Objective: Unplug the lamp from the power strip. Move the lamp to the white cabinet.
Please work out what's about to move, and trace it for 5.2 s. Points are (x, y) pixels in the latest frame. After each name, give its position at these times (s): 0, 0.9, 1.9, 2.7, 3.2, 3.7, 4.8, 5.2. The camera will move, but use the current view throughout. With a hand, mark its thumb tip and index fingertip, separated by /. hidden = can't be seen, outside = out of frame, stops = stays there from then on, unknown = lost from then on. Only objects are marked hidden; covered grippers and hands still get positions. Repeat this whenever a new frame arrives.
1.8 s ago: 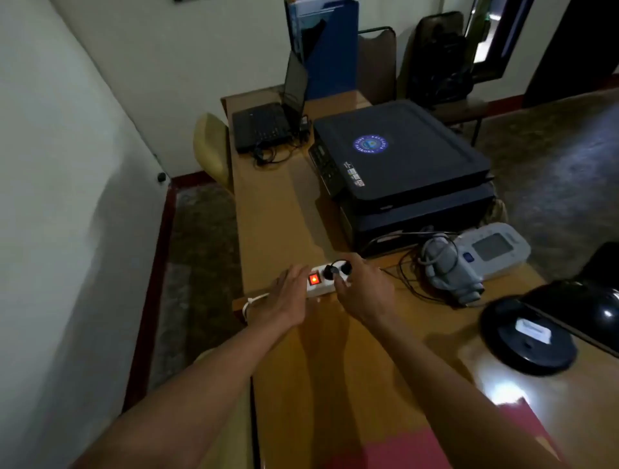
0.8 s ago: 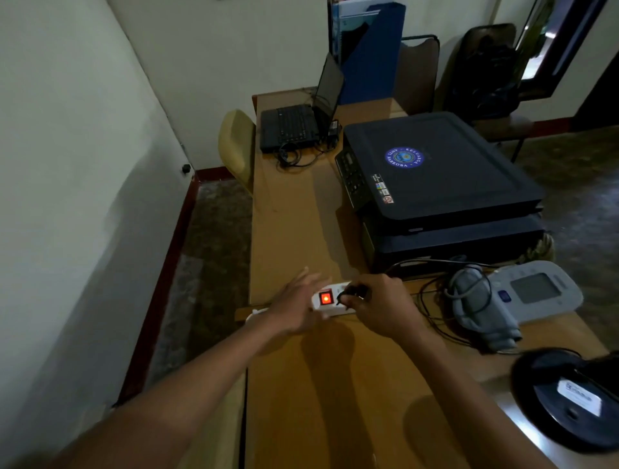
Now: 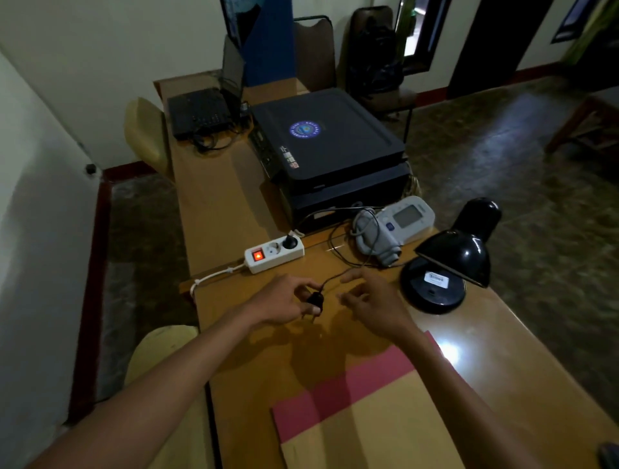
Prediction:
black desk lamp: (453, 259) (454, 255) (306, 236) hidden hidden hidden hidden hidden
black lamp plug with cord: (315, 301) (335, 298) (78, 367) hidden hidden hidden hidden hidden
left hand: (320, 312)/(325, 289) (342, 298)/(345, 292) (86, 374)/(98, 350) unknown
right hand: (340, 293)/(342, 283) (401, 283)/(441, 273) (244, 346)/(295, 272) unknown

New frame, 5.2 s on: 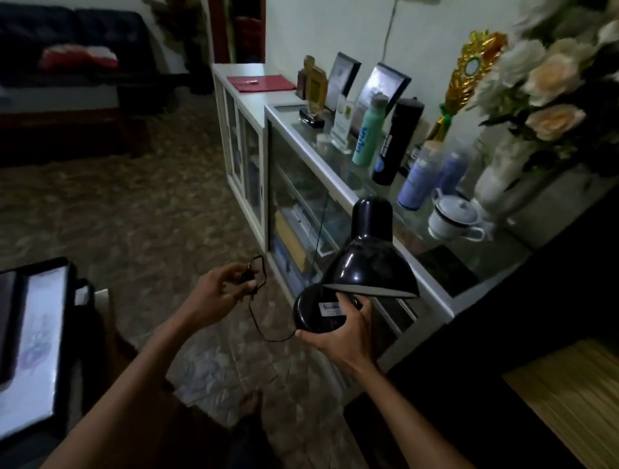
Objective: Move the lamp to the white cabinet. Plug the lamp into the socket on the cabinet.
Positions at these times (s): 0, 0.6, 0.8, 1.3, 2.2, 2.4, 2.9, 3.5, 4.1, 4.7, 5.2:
black desk lamp: (360, 271) (272, 106) (259, 79) (257, 38) (287, 38) (297, 30) (285, 62) (274, 69) stops
black lamp plug with cord: (248, 278) (194, 129) (192, 103) (210, 57) (255, 13) (261, 6) (261, 28) (257, 27) outside outside outside
left hand: (254, 282)/(257, 272) (199, 133)/(202, 126) (198, 107)/(199, 98) (214, 60)/(216, 55) (255, 13)/(260, 11) (261, 5)/(267, 3) (261, 28)/(267, 26) (257, 26)/(262, 25) outside outside outside
right hand: (298, 335)/(333, 290) (233, 165)/(263, 144) (224, 135)/(250, 118) (227, 82)/(247, 73) (264, 71)/(289, 73) (276, 67)/(297, 67) (268, 87)/(292, 98) (265, 94)/(283, 95) (283, 88)/(296, 89) (289, 32)/(309, 39) (325, 37)/(321, 41)

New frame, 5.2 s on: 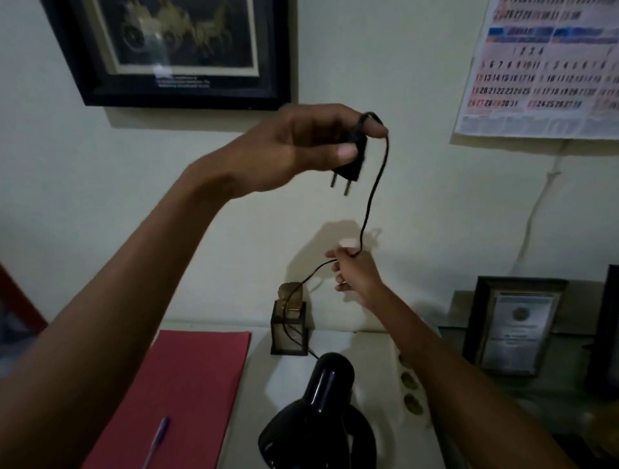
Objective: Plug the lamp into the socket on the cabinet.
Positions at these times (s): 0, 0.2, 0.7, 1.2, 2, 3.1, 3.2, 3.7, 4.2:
black lamp plug with cord: (350, 156) (273, 148) (253, 291) (272, 309) (291, 313) (406, 334) (410, 344) (424, 370) (415, 372)
left hand: (349, 151)/(377, 130) (268, 146)/(294, 128) (259, 290)/(274, 281) (280, 310)/(294, 299) (298, 314)/(310, 305) (378, 325)/(380, 316) (376, 335)/(375, 320) (366, 378)/(368, 376) (358, 349)/(368, 350)
right hand: (339, 245)/(328, 256) (401, 231)/(390, 252) (393, 315)/(392, 316) (374, 328)/(371, 319) (377, 327)/(368, 325) (404, 345)/(404, 332) (411, 356)/(407, 340) (411, 371)/(412, 363) (408, 375)/(415, 364)

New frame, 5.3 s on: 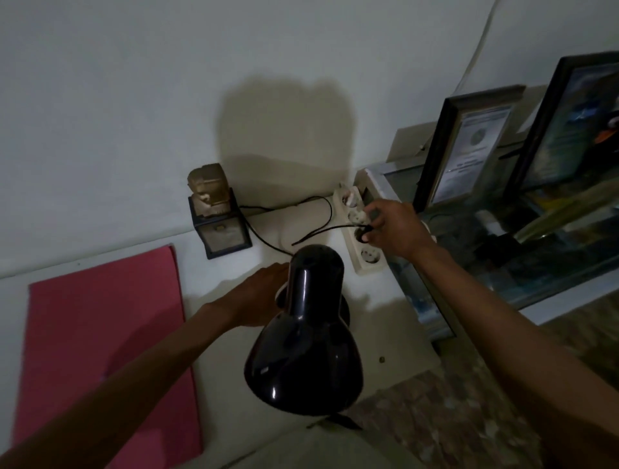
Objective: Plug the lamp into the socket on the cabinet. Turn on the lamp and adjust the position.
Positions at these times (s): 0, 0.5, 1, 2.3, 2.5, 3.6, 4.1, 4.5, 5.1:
black desk lamp: (308, 329) (302, 319) (296, 309) (295, 210) (297, 209) (293, 194) stops
right hand: (362, 241)/(367, 215) (364, 234)/(367, 208) (351, 274)/(359, 238) (302, 278)/(315, 234) (345, 268)/(351, 244) (326, 186)/(320, 187) (343, 198)/(345, 178) (374, 255)/(371, 233) (330, 271)/(314, 236)

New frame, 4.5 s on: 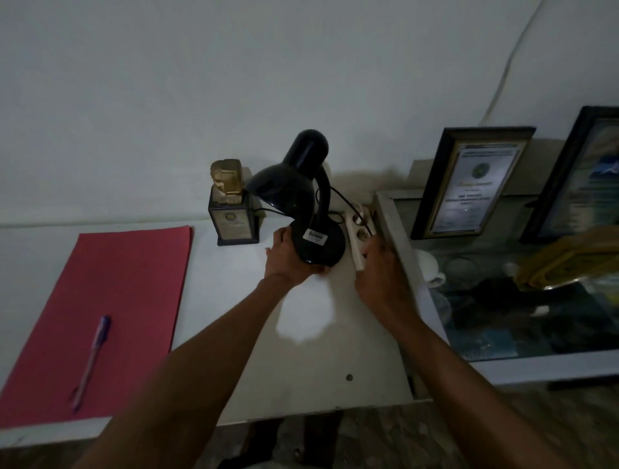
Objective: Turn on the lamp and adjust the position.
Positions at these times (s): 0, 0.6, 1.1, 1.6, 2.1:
left hand: (327, 272)/(293, 228) (315, 274)/(284, 242) (272, 309)/(261, 284) stops
right hand: (365, 272)/(365, 249) (322, 280)/(313, 244) (324, 277)/(310, 244) (325, 285)/(310, 248) (323, 287)/(310, 246)

